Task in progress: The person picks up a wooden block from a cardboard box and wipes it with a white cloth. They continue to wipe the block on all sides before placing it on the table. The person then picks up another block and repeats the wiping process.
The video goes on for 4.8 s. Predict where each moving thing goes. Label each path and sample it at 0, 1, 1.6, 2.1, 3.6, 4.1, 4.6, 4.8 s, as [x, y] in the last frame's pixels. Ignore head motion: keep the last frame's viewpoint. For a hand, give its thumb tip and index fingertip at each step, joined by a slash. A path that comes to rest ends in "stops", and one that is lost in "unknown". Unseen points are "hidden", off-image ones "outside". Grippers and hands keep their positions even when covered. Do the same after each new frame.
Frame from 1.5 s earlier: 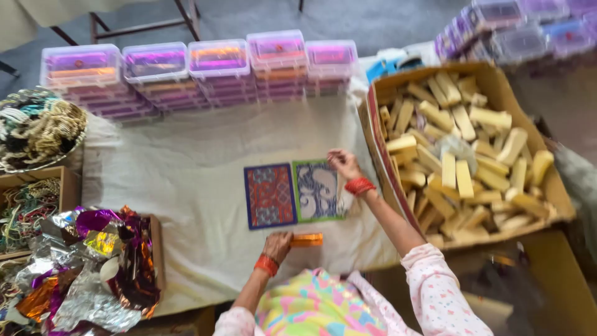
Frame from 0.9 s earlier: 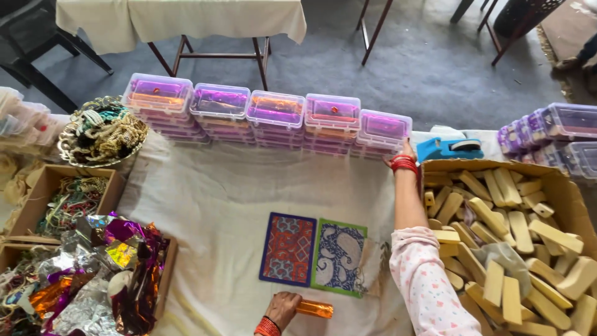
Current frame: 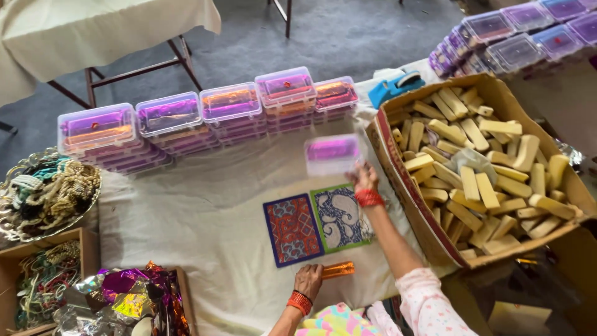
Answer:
orange foil-wrapped block: [337, 271] [343, 248] [348, 217] [333, 206] [339, 211] [341, 214] stops
clear plastic box with purple contents: [333, 154] [342, 209] [344, 195] [342, 188] [340, 197] [339, 202] stops
left hand: [318, 274]/[320, 270] [335, 264]/[327, 251] [340, 230]/[333, 217] [336, 208]/[330, 204] [323, 214]/[325, 213] [327, 215]/[327, 213] [318, 226]/[312, 210] [332, 233]/[324, 213]
right hand: [357, 164]/[363, 161] [357, 227]/[356, 220] [358, 187]/[359, 184] [347, 212]/[341, 191] [344, 213]/[342, 206] [352, 232]/[347, 210] [376, 200]/[375, 198] [358, 208]/[361, 203]

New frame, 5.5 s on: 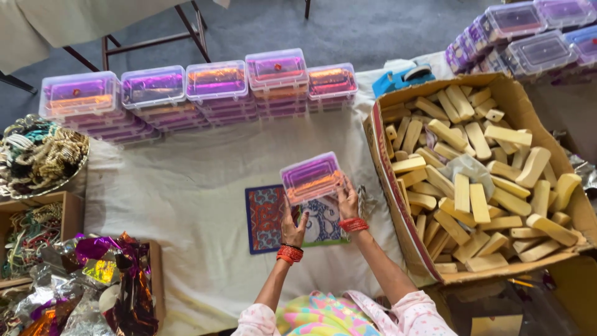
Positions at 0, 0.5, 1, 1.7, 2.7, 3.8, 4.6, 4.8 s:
orange foil-wrapped block: [314, 186] [358, 68] [333, 80] [328, 84] stops
clear plastic box with purple contents: [312, 178] [359, 60] [332, 73] [327, 77] stops
pale wooden block: [462, 193] [462, 193] [462, 193] [462, 193] [462, 193] [376, 194] [296, 226] [296, 226]
pale wooden block: [479, 203] [479, 203] [479, 203] [479, 203] [479, 203] [386, 196] [293, 228] [293, 228]
left hand: [308, 212]/[284, 195] [309, 258]/[304, 228] [307, 264]/[304, 233] [306, 268]/[303, 237] [276, 283]/[282, 266] [271, 271]/[271, 264] [260, 285]/[261, 278] [267, 277]/[268, 271]
right hand: [338, 183]/[342, 171] [379, 73]/[389, 67] [357, 83]/[363, 78] [338, 136]/[343, 129] [462, 221]/[480, 207] [388, 209]/[386, 187] [335, 225]/[344, 204] [350, 219]/[350, 216]

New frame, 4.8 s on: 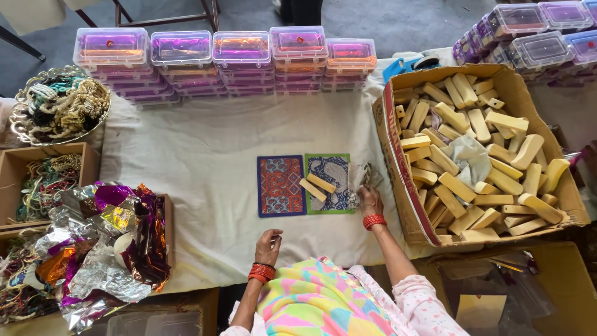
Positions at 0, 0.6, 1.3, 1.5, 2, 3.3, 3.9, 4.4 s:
white embroidered cloth: [360, 182] [358, 163] [285, 205] [277, 207] [303, 196] [303, 191] [275, 200] [279, 195]
pale wooden block: [312, 189] [312, 189] [312, 189] [312, 189] hidden hidden [311, 185] [325, 175]
left hand: [278, 237]/[280, 232] [292, 214]/[292, 210] [276, 190]/[285, 183] [274, 189]/[287, 182] [277, 185]/[303, 183] [277, 188]/[262, 172] [272, 197]/[276, 190] [278, 199]/[284, 193]
right hand: [358, 193]/[358, 191] [366, 173]/[364, 170] [275, 227]/[268, 221] [310, 194]/[301, 193] [326, 172]/[326, 161] [307, 174]/[308, 165] [315, 173]/[314, 166] [326, 176]/[331, 168]

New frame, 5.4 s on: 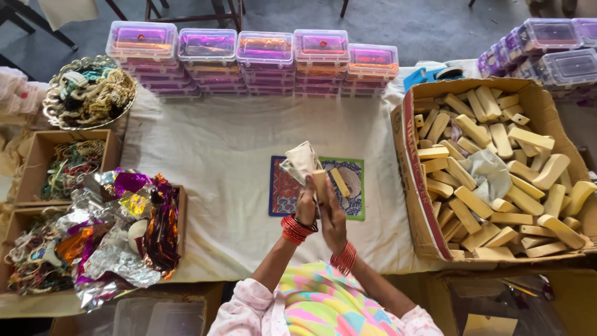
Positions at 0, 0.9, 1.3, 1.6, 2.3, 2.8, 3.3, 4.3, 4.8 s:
white embroidered cloth: [301, 165] [310, 169] [328, 183] [308, 163] [326, 183] [330, 182] [327, 180] [315, 167] [309, 160]
pale wooden block: [321, 187] [327, 176] [342, 159] [323, 170] [337, 150] [344, 151] [342, 156] [329, 177] [323, 186]
left hand: [309, 178]/[327, 178] [315, 183]/[329, 174] [328, 190]/[337, 177] [305, 170]/[324, 165] [325, 188]/[335, 175] [329, 190]/[335, 175] [327, 188]/[333, 172] [311, 181]/[332, 178] [304, 172]/[327, 177]
right hand: [323, 204]/[331, 180] [328, 195]/[336, 172] [340, 180]/[350, 155] [328, 189]/[335, 163] [337, 165]/[345, 141] [341, 172]/[347, 149] [338, 178]/[345, 156] [328, 198]/[335, 176] [323, 209]/[328, 184]

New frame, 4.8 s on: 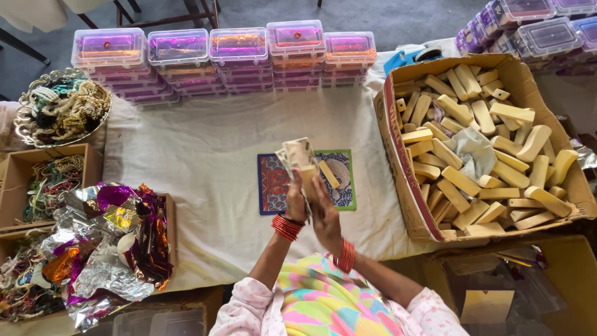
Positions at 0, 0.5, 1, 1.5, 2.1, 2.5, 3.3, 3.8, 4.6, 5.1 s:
white embroidered cloth: [296, 160] [297, 160] [299, 159] [298, 161] [291, 163] [318, 190] [301, 166] [294, 164] [317, 184] [316, 183]
pale wooden block: [310, 184] [311, 190] [311, 189] [311, 187] [304, 193] [342, 149] [312, 185] [311, 192] [327, 161] [327, 162]
left hand: [291, 171]/[315, 174] [293, 170]/[311, 167] [295, 169]/[318, 170] [292, 172]/[311, 164] [282, 171]/[306, 166] [307, 187]/[325, 183] [297, 176]/[313, 172] [289, 176]/[309, 171] [320, 190]/[323, 174] [318, 188]/[323, 173]
right hand: [313, 207]/[315, 182] [312, 209]/[318, 184] [314, 208]/[322, 181] [313, 207]/[322, 181] [308, 209]/[315, 183] [344, 159]/[357, 138] [317, 204]/[317, 182] [314, 207]/[319, 184] [326, 174]/[335, 152] [325, 172]/[333, 152]

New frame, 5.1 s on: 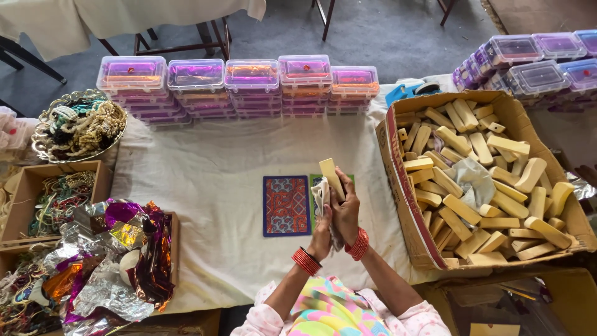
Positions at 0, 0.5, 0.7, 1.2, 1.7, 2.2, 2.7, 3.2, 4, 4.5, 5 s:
white embroidered cloth: [321, 199] [318, 197] [310, 185] [322, 195] [327, 199] [323, 201] [319, 197] [317, 193] [315, 198] [319, 203] [320, 205]
pale wooden block: [332, 178] [328, 182] [323, 187] [334, 178] [337, 167] [336, 170] [335, 183] [332, 189] [330, 182] [332, 178] [334, 179]
left hand: [323, 204]/[327, 190] [319, 204]/[327, 190] [317, 198]/[323, 186] [326, 204]/[332, 190] [331, 206]/[335, 188] [323, 206]/[333, 194] [320, 205]/[337, 197] [316, 201]/[332, 195] [314, 202]/[333, 195] [319, 209]/[336, 201] [318, 212]/[332, 202]
right hand: [330, 189]/[338, 169] [335, 195]/[340, 174] [326, 202]/[334, 181] [334, 195]/[345, 171] [338, 186]/[341, 163] [338, 188]/[344, 162] [337, 192]/[343, 172] [333, 203]/[344, 181] [330, 194]/[338, 172] [333, 188]/[338, 167] [331, 193]/[339, 170]

